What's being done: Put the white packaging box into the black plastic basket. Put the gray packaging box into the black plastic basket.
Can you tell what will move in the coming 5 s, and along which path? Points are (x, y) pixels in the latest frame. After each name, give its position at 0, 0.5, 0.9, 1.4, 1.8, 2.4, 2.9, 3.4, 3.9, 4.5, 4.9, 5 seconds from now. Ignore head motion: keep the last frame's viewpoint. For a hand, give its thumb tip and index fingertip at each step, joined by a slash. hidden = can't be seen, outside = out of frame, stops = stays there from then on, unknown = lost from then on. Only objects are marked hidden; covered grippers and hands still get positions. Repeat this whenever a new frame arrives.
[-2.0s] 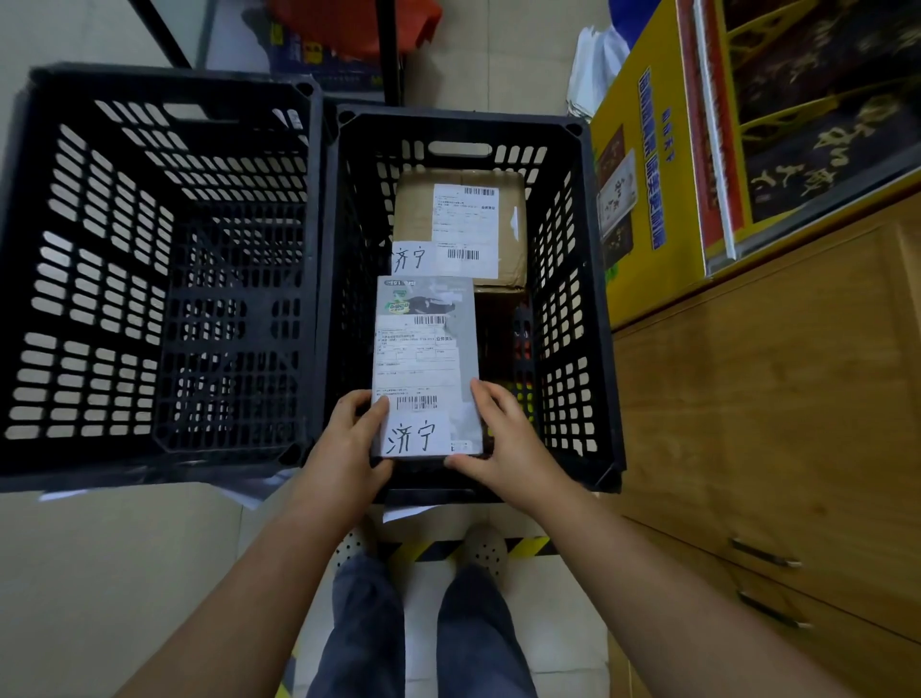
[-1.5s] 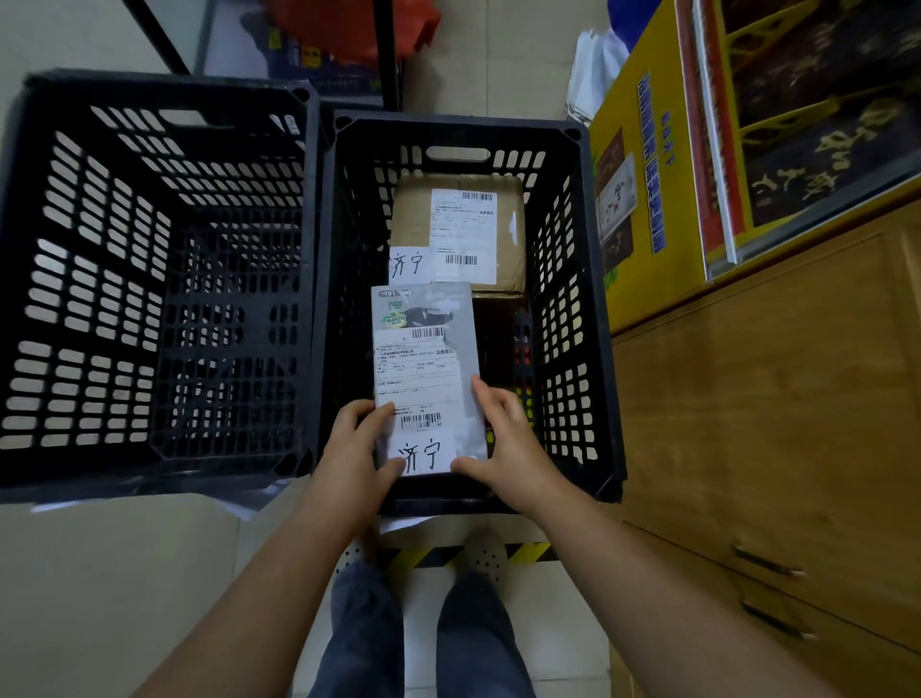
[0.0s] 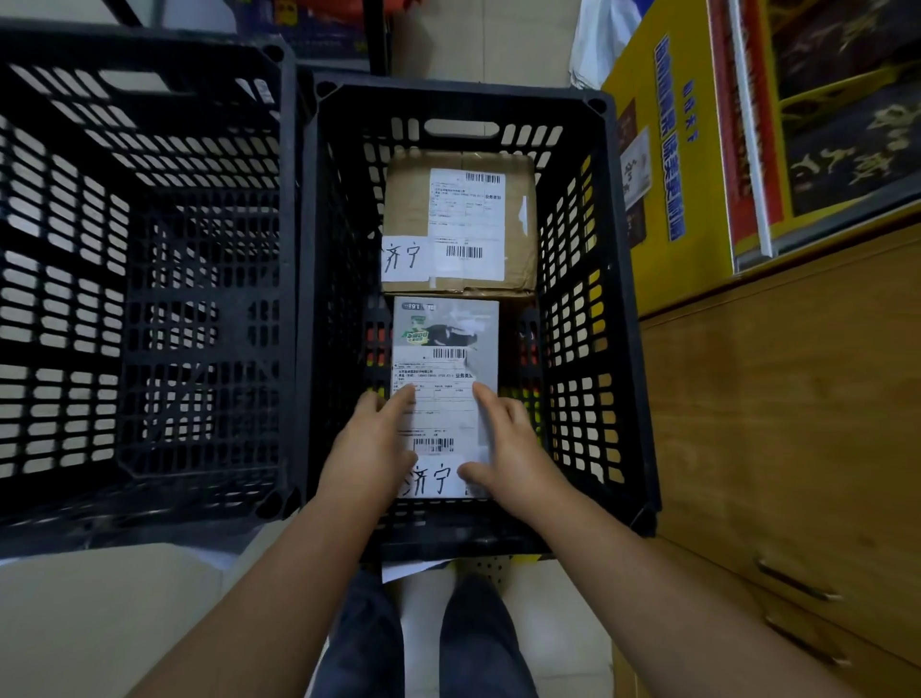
white packaging box with printed picture: (443, 396) (418, 399) (416, 403) (413, 399) (404, 398) (404, 397) (401, 403) (401, 403) (401, 403) hidden hidden hidden
left hand: (404, 447)/(404, 380) (386, 438)/(387, 394) (388, 435)/(383, 396) (417, 413)/(400, 369) (345, 348)/(341, 318) (342, 338)/(334, 316) (346, 347)/(341, 323) (345, 480)/(315, 333) unknown
right hand: (462, 464)/(478, 381) (442, 460)/(446, 375) (438, 456)/(441, 378) (436, 450)/(438, 378) (427, 446)/(428, 375) (419, 436)/(424, 369) (412, 434)/(430, 364) (471, 467)/(501, 321) unknown

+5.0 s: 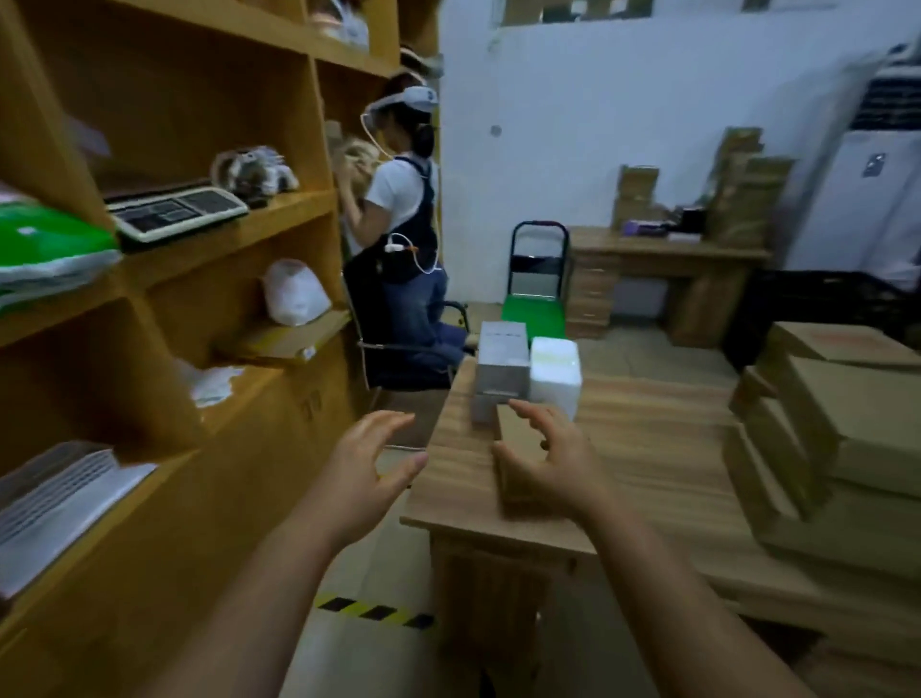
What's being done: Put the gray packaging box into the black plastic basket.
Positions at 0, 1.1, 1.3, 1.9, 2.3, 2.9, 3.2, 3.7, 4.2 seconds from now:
gray packaging box with shipping label: (502, 350) (502, 350) (502, 346) (499, 341) (497, 341) (497, 346) (497, 346) (537, 243) (581, 218)
left hand: (426, 450)/(418, 411) (487, 368)/(471, 346) (485, 377)/(476, 359) (490, 364)/(479, 343) (485, 369)/(477, 345) (487, 372)/(476, 343) (483, 371)/(478, 351) (519, 293)/(508, 257) (564, 276)/(551, 230)
right hand: (493, 442)/(507, 397) (512, 366)/(518, 350) (513, 372)/(516, 357) (509, 343)/(517, 338) (522, 345)/(526, 343) (504, 364)/(514, 358) (499, 373)/(506, 354) (536, 288)/(552, 255) (583, 275)/(613, 228)

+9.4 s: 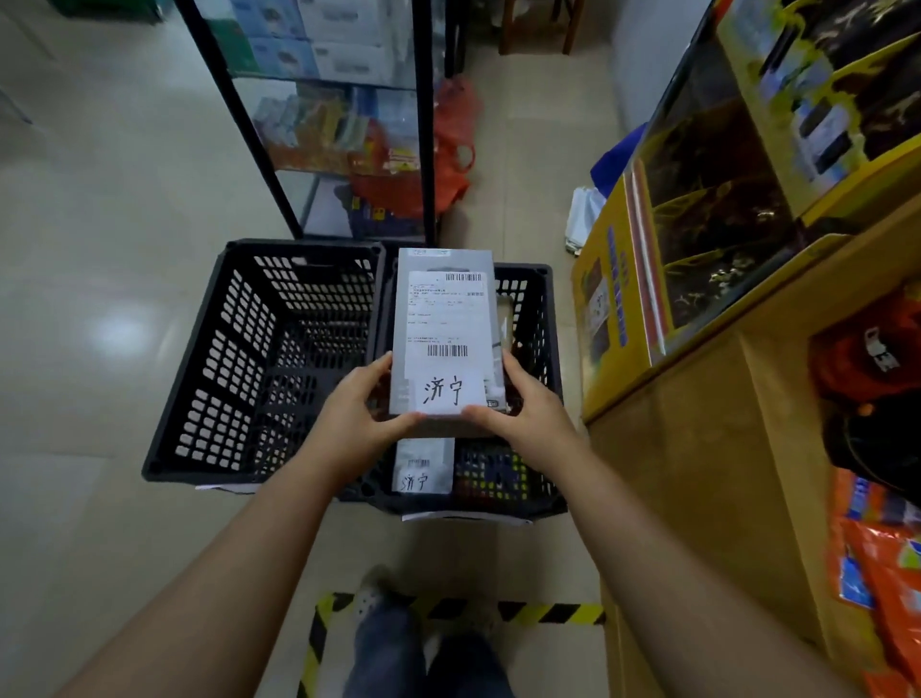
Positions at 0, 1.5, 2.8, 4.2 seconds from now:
gray packaging box with shipping label: (448, 335) (475, 421) (431, 428) (422, 425)
left hand: (424, 409)/(395, 345) (460, 478)/(443, 432) (419, 466)/(409, 429) (422, 447)/(411, 422)
right hand: (462, 405)/(493, 338) (497, 472)/(514, 439) (444, 464)/(456, 421) (440, 458)/(453, 417)

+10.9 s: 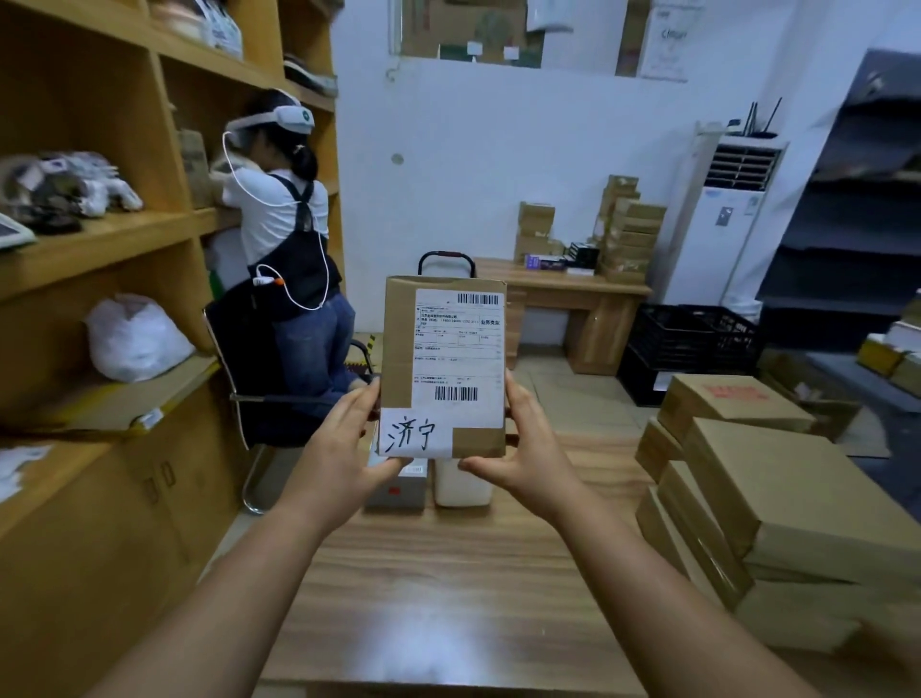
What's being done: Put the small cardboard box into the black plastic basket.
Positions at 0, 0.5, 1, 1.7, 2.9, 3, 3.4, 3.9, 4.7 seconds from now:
small cardboard box: (443, 367) (360, 349) outside hidden hidden hidden hidden hidden hidden
left hand: (405, 456)/(376, 374) (338, 434)/(295, 361) outside unknown
right hand: (460, 463)/(501, 366) (382, 431)/(405, 339) outside unknown

